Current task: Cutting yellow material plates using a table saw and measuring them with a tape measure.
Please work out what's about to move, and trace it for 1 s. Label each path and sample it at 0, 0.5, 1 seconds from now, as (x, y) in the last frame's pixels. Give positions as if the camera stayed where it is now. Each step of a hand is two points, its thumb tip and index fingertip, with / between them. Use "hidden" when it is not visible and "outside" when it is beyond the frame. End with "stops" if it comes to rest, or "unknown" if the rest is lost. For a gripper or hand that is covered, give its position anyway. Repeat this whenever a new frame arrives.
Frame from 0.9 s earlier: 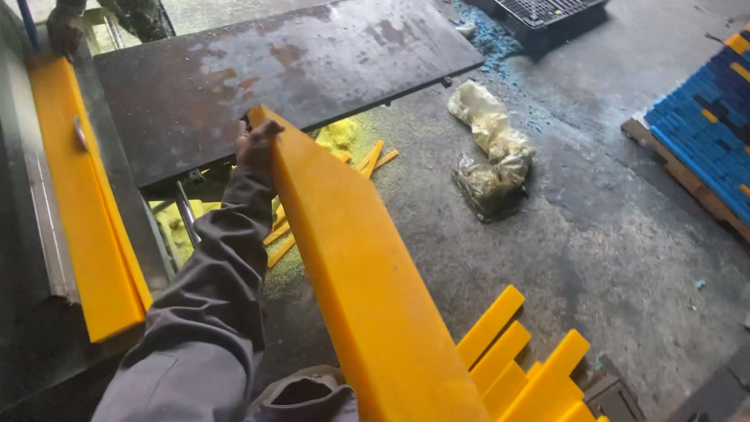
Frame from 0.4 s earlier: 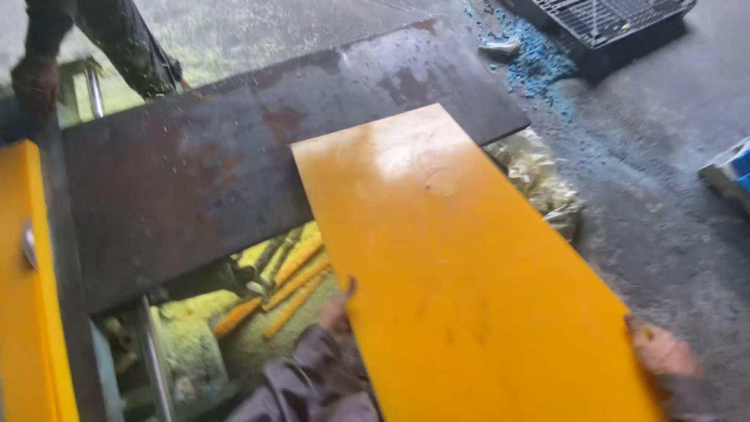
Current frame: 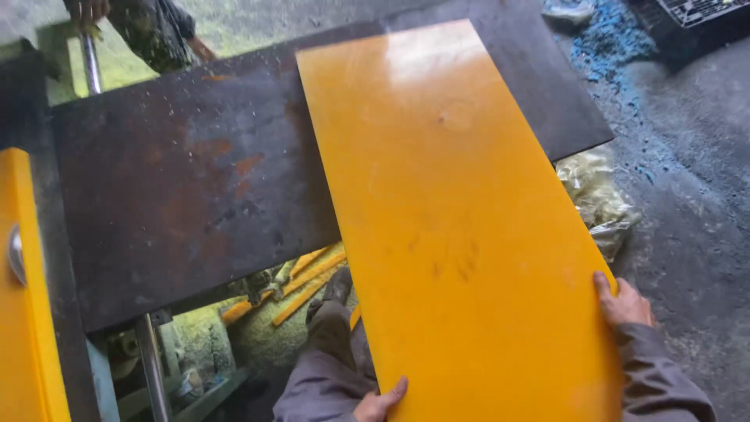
large yellow plate: (457, 240) (407, 161) (421, 162)
left hand: (401, 381)/(412, 377) (346, 281)/(354, 295) outside

